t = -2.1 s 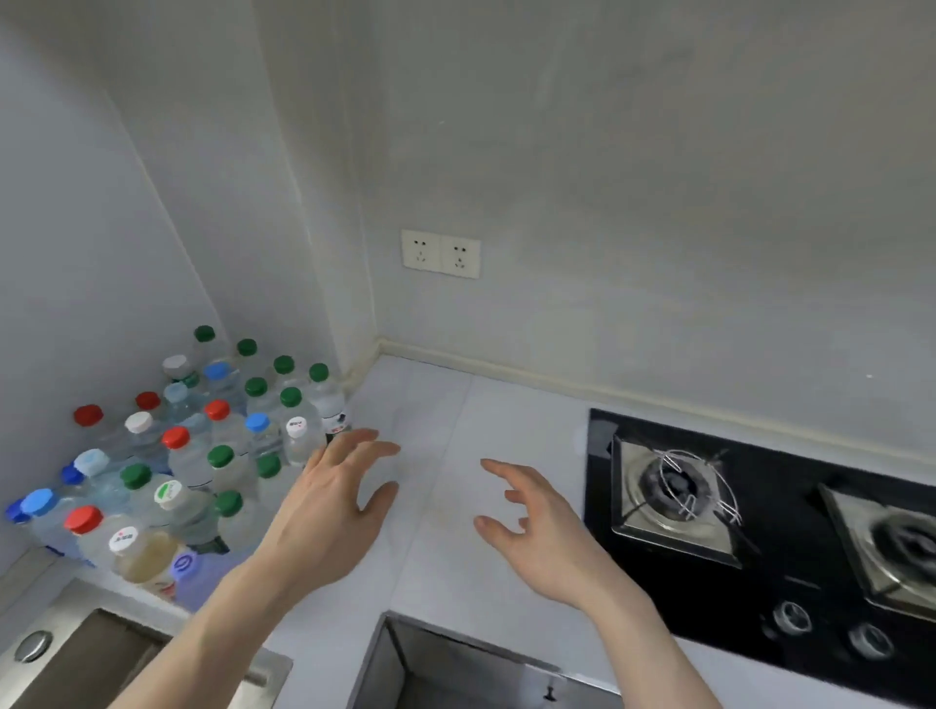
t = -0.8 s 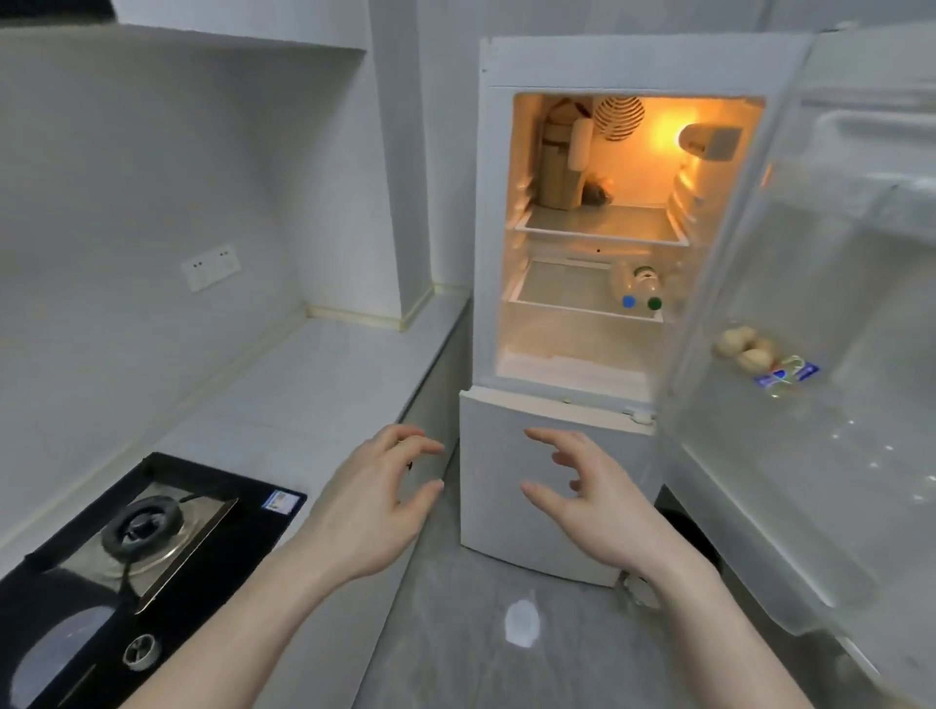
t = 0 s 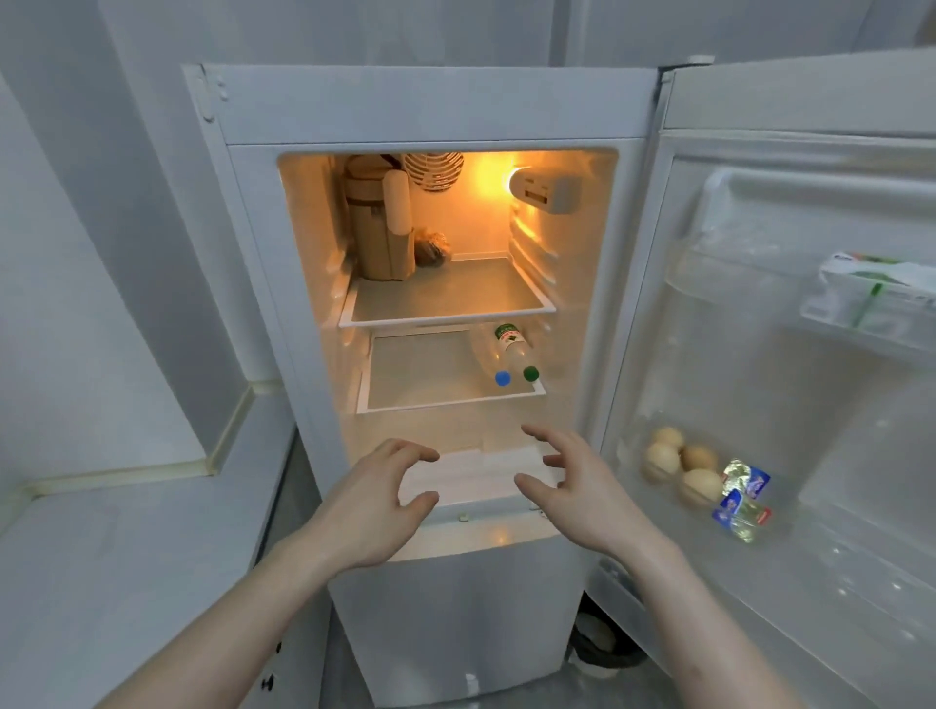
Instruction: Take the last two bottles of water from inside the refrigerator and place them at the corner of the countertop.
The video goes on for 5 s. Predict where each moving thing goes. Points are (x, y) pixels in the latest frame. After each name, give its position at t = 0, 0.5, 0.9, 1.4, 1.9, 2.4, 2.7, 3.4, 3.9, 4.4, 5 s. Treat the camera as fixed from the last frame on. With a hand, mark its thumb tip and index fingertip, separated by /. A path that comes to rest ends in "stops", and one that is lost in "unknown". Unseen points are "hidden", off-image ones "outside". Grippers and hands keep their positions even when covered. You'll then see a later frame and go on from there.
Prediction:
clear water bottle with blue cap: (490, 355) (490, 355) (490, 355) (476, 361) (441, 363) (371, 444) (319, 553) outside hidden hidden hidden
water bottle with green cap and label: (515, 349) (515, 349) (515, 349) (518, 351) (517, 354) (497, 361) (474, 374) outside hidden hidden hidden
left hand: (433, 488)/(436, 454) (481, 400)/(483, 376) (500, 391)/(507, 364) (477, 396)/(477, 381) (437, 340)/(434, 335) (363, 408)/(361, 405) (307, 510)/(302, 507) outside unknown
right hand: (521, 471)/(522, 423) (523, 399)/(526, 366) (519, 382)/(517, 353) (501, 381)/(509, 357) (503, 380)/(511, 370) (473, 388)/(475, 384) (467, 392)/(468, 389) outside unknown

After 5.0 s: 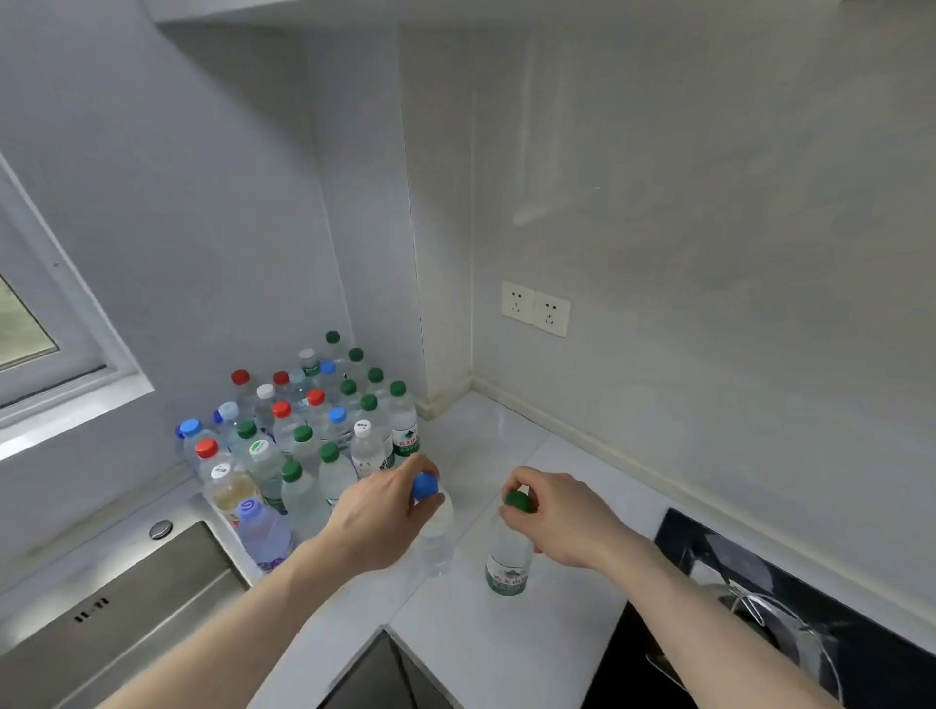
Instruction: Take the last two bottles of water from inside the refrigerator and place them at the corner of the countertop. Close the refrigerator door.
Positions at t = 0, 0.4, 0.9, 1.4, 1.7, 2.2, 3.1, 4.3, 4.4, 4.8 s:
clear water bottle with blue cap: (434, 531) (415, 473) (408, 436) (398, 435) (396, 437) (383, 436) hidden hidden hidden hidden
water bottle with green cap and label: (510, 548) (482, 496) (466, 463) (440, 453) (432, 447) (428, 450) (428, 450) hidden hidden hidden
left hand: (440, 487)/(430, 477) (424, 437)/(421, 428) (415, 422)/(410, 413) (404, 417)/(396, 408) (405, 416)/(397, 406) (380, 407)/(382, 392) (640, 655)/(649, 657) unknown
right hand: (504, 509)/(511, 509) (470, 450)/(474, 451) (452, 419)/(451, 417) (427, 405)/(429, 405) (416, 401)/(418, 400) (433, 410)/(429, 385) outside unknown

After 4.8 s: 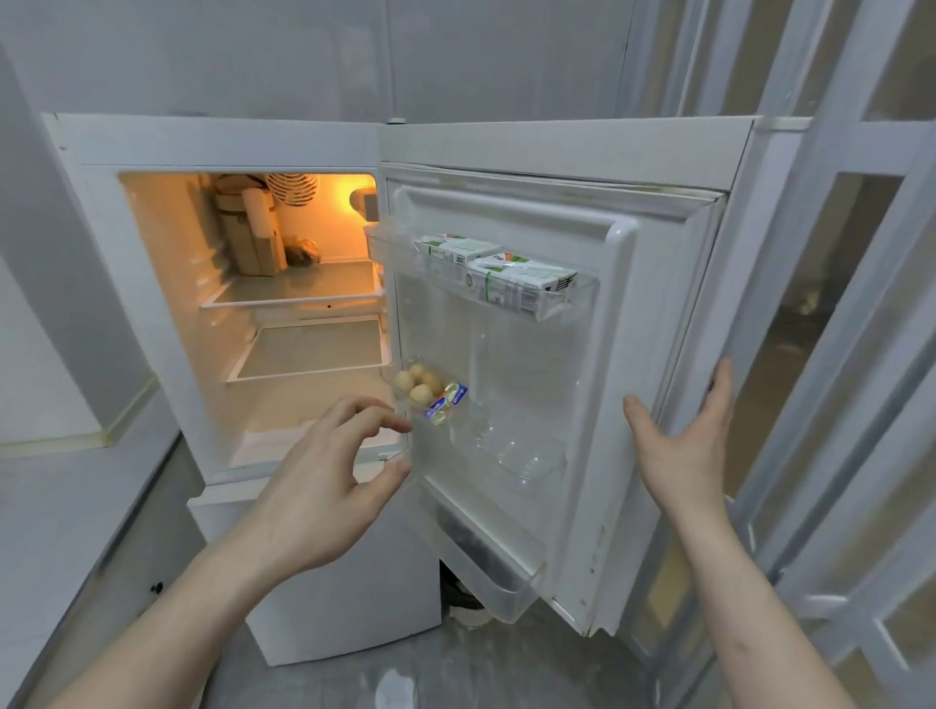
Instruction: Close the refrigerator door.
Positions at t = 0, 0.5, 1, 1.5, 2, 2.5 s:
white upper refrigerator door: (556, 365) (528, 381) (314, 362) (209, 312) (241, 300) (274, 282)
left hand: (405, 461)/(411, 434) (403, 544)/(411, 512) (255, 544)/(231, 491) (74, 458)/(60, 433) (74, 385)/(27, 340) (122, 351)/(76, 312)
right hand: (633, 397)/(726, 360) (583, 448)/(613, 411) (330, 487)/(333, 430) (246, 407)/(246, 360) (240, 351)/(237, 308) (258, 344)/(251, 298)

